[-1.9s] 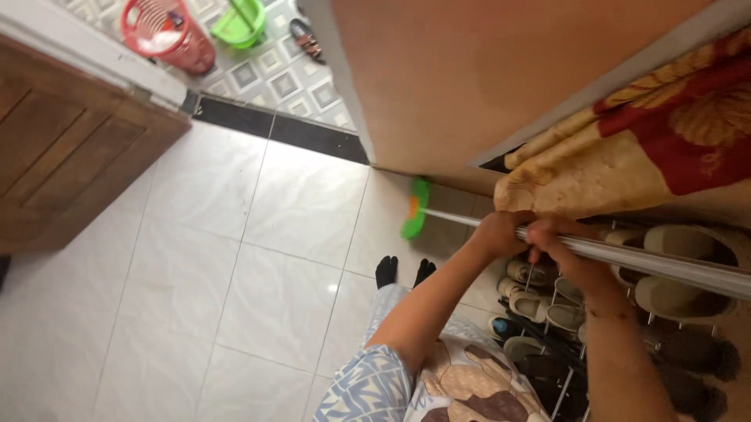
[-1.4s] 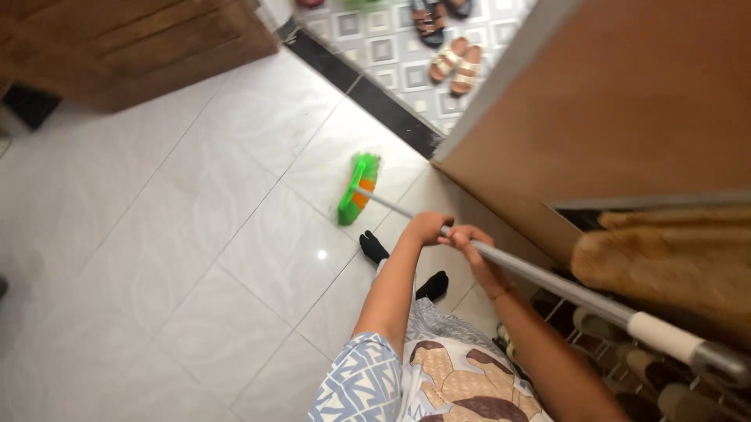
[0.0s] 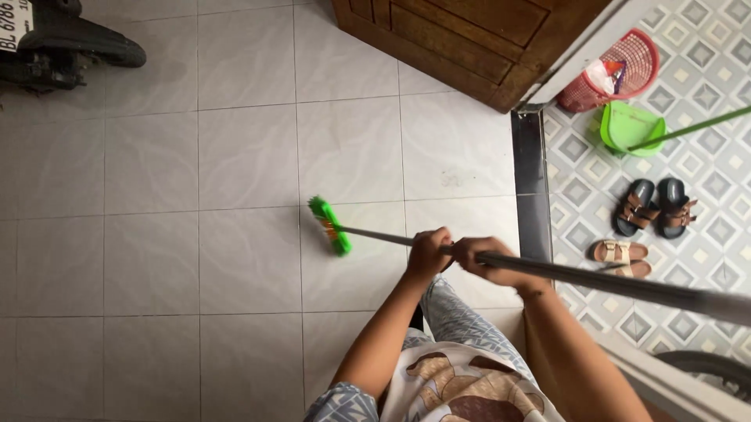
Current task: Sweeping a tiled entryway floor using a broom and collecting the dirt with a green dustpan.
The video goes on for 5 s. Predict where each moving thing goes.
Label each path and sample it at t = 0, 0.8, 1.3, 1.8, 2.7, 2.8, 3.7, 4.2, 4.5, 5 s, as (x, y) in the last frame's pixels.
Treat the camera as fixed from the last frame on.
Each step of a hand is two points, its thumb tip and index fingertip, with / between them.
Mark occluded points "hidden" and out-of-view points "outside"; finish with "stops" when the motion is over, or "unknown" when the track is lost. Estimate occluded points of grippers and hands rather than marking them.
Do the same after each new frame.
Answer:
green broom with grey handle: (331, 226) (387, 113) (485, 61) (502, 9) (622, 106) (648, 108) (706, 243) (697, 157) (675, 121) outside
left hand: (452, 238)/(446, 242) (495, 164)/(490, 164) (605, 118)/(604, 111) (530, 122)/(542, 113) (568, 211)/(579, 222) (578, 223)/(591, 233) (611, 308)/(656, 311) (654, 272)/(676, 264) (653, 207)/(656, 204) outside
right hand: (460, 262)/(471, 264) (509, 165)/(515, 169) (629, 95)/(635, 101) (562, 69)/(563, 71) (624, 184)/(615, 193) (654, 201)/(638, 208) (661, 306)/(642, 299) (724, 259)/(697, 253) (714, 172)/(693, 174) outside

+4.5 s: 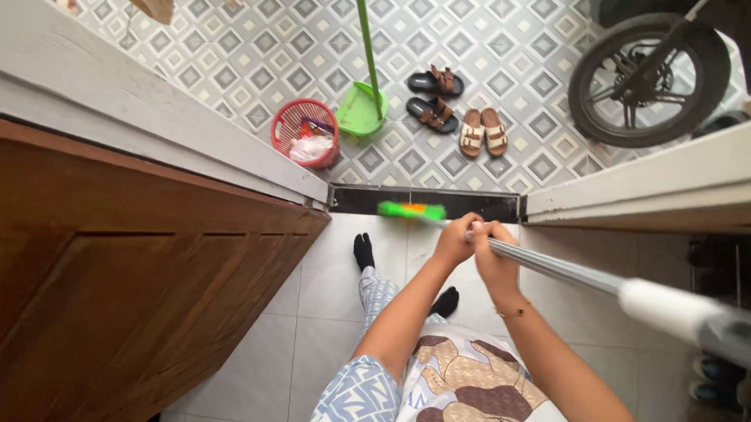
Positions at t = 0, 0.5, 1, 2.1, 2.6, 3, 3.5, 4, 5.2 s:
green broom with grey handle: (412, 212) (356, 130) (340, 87) (413, 235) (379, 285) (347, 308) (328, 297) (352, 326) (352, 356)
green long-handled dustpan: (361, 110) (361, 110) (308, 23) (361, 204) (336, 352) (323, 347) (336, 332) (365, 333) (376, 368)
left hand: (485, 229)/(481, 223) (367, 62)/(380, 48) (367, 1)/outside (291, 145)/(283, 131) (295, 314)/(291, 310) (272, 350)/(267, 347) (273, 364)/(290, 376) (336, 377)/(331, 380) (389, 403)/(387, 411)
right hand: (477, 225)/(475, 236) (373, 62)/(378, 86) outside (546, 228)/(542, 247) (453, 320)/(468, 320) (409, 301)/(420, 311) (398, 346)/(411, 350) (427, 395)/(440, 402) outside

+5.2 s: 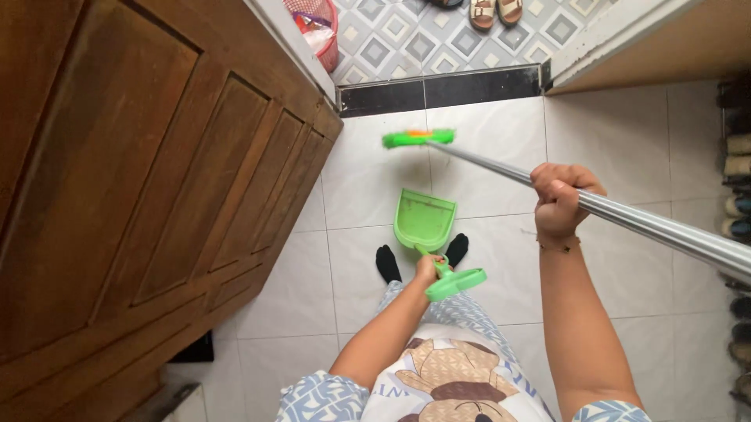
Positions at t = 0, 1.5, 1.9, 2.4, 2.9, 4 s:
green broom with grey handle: (420, 138) (423, 234) (450, 165) (444, 235) (487, 235) (418, 173)
green long-handled dustpan: (424, 222) (422, 221) (425, 223) (428, 227) (383, 198) (356, 184)
left hand: (442, 251)/(442, 257) (448, 267)/(452, 271) (444, 269)/(446, 272) (420, 267)/(419, 269) (334, 220)/(331, 224) (335, 195)/(338, 201)
right hand: (560, 183)/(564, 198) (517, 272)/(521, 287) (521, 247)/(521, 261) (571, 323)/(563, 336) (600, 295)/(597, 326) (467, 196)/(476, 207)

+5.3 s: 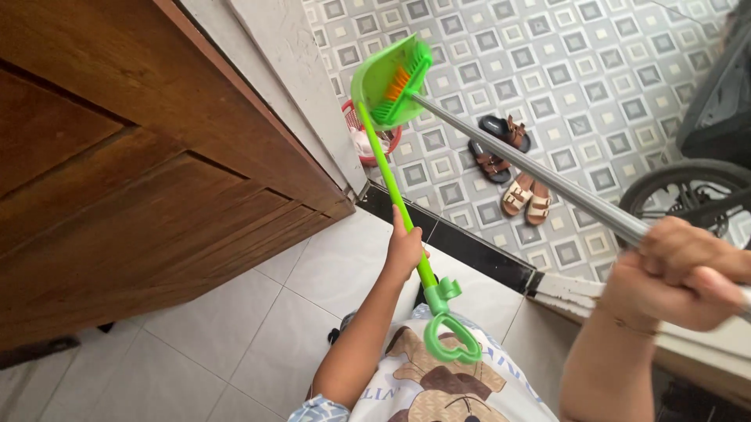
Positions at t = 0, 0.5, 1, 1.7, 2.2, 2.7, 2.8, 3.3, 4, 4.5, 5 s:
green broom with grey handle: (402, 88) (364, 98) (371, 104) (376, 124) (362, 241) (348, 368) (313, 405) outside outside (378, 420) outside
green long-handled dustpan: (385, 80) (352, 75) (361, 78) (356, 60) (429, 99) (365, 259) (338, 286) (247, 396) (334, 401) (318, 376) (288, 341)
left hand: (419, 230)/(393, 206) (421, 175)/(391, 158) (422, 190)/(400, 172) (417, 209)/(396, 184) (418, 231)/(400, 204) (323, 348)/(322, 351) (298, 376)/(295, 383) outside outside outside outside
right hand: (718, 265)/(699, 274) (507, 114)/(508, 129) (483, 133)/(486, 145) (536, 130)/(537, 147) unknown

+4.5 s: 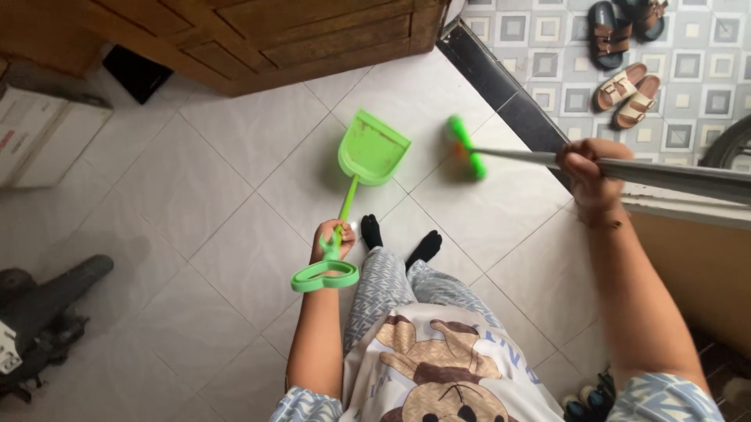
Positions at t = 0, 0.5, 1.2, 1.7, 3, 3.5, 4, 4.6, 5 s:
green broom with grey handle: (467, 149) (412, 170) (285, 151) (377, 96) (608, 123) outside (691, 24) outside (733, 203)
green long-handled dustpan: (372, 149) (360, 87) (355, 73) (377, 57) outside (706, 27) outside outside outside
left hand: (341, 221)/(341, 224) (312, 168)/(313, 172) (298, 149)/(298, 155) (340, 114)/(338, 118) (546, 25)/(541, 26) (581, 20)/(575, 19) (630, 29)/(624, 30) (639, 45)/(634, 45) (597, 77)/(592, 76)
right hand: (570, 158)/(584, 178) (467, 161)/(473, 174) (371, 150)/(382, 166) (461, 74)/(473, 101) (714, 139)/(705, 142) outside/(708, 88) outside/(707, 117) outside outside

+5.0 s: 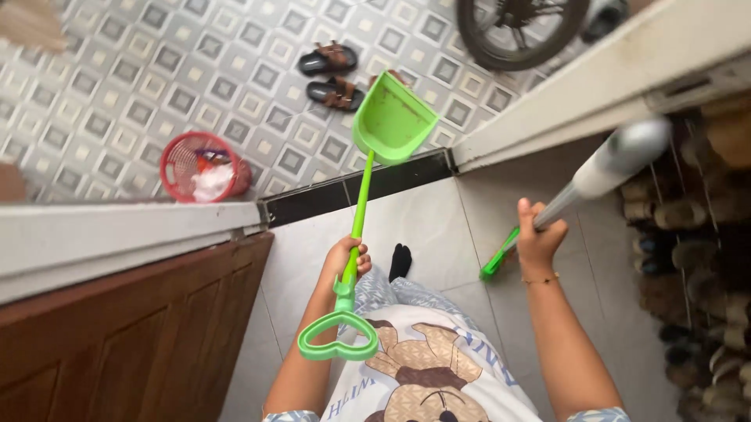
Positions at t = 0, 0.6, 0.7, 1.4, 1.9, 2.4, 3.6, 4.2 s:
green broom with grey handle: (501, 253) (229, 159) (232, 161) (191, 110) (296, 62) (194, 64) (177, 133) (145, 133)
green long-handled dustpan: (394, 118) (245, 96) (217, 70) (187, 54) (265, 76) (208, 126) (196, 185) (200, 187)
left hand: (358, 240)/(355, 241) (273, 227)/(272, 229) (258, 213)/(255, 212) (246, 181)/(243, 182) (263, 158)/(264, 165) (232, 168)/(237, 170) (207, 189)/(224, 186) (242, 222)/(199, 199)
right hand: (524, 201)/(531, 227) (366, 112)/(374, 136) (347, 81)/(357, 112) (303, 26)/(313, 52) (324, 3)/(335, 20) (200, 139)/(199, 130) (193, 190)/(182, 186) (185, 156)/(163, 152)

